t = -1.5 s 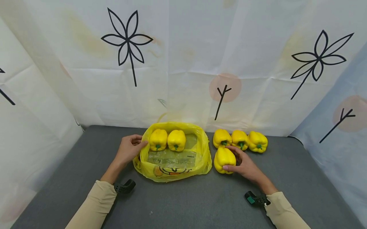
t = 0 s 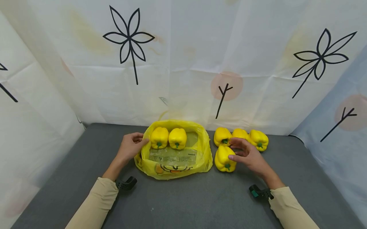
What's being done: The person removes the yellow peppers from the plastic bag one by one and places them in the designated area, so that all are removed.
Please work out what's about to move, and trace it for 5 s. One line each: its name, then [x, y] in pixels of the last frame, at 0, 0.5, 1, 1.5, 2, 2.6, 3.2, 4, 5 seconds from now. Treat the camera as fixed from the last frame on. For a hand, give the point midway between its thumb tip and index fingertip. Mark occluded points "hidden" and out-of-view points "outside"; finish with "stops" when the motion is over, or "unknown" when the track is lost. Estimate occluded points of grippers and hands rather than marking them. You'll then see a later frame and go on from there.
right hand: [229, 148] [226, 141] [217, 134] [208, 129] [196, 125] [185, 122] [178, 121] [177, 127] [176, 133]

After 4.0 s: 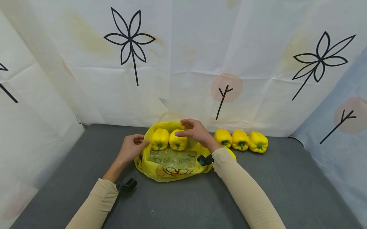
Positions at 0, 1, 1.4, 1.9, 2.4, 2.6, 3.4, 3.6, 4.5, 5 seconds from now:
yellow bell pepper: [178, 140] [178, 140] [178, 140] [179, 140] [180, 138] [180, 137] [182, 137] [185, 137] [197, 141] [204, 143]
right hand: [177, 128] [176, 134] [176, 135] [176, 136] [177, 134] [177, 134] [180, 134] [182, 135] [194, 139] [202, 141]

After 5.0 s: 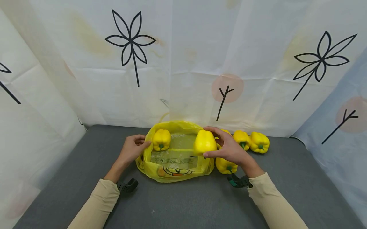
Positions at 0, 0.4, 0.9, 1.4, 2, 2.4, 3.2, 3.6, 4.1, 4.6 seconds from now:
yellow bell pepper: [205, 143] [212, 144] [221, 144] [230, 145] [242, 146] [246, 147] [253, 152] [252, 156] [251, 159] [249, 161]
right hand: [203, 141] [210, 141] [219, 142] [229, 143] [241, 144] [246, 144] [253, 149] [252, 152] [250, 156] [247, 158]

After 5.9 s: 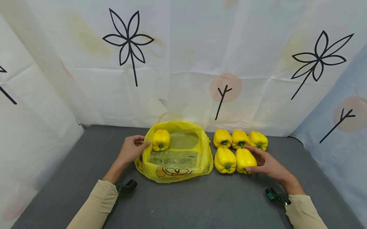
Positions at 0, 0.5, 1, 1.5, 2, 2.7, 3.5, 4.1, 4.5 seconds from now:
right hand: [245, 156] [246, 156] [247, 156] [251, 152] [252, 149] [248, 145] [234, 141] [225, 137] [219, 134]

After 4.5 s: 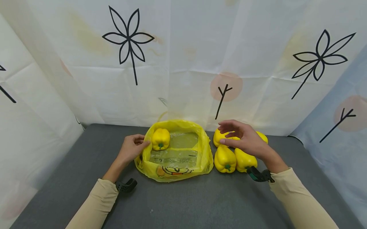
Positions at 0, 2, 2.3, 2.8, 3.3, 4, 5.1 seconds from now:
right hand: [219, 133] [185, 123] [181, 123] [176, 122] [169, 124] [163, 128] [160, 133]

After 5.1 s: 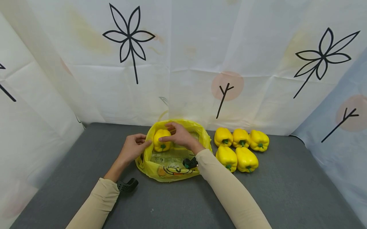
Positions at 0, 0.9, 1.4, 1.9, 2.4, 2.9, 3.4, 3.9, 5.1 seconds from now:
yellow bell pepper: [162, 140] [163, 140] [163, 141] [165, 138] [167, 135] [171, 134] [178, 135] [185, 140] [204, 145]
right hand: [160, 133] [159, 136] [159, 137] [161, 134] [164, 132] [168, 131] [175, 133] [182, 137] [203, 142]

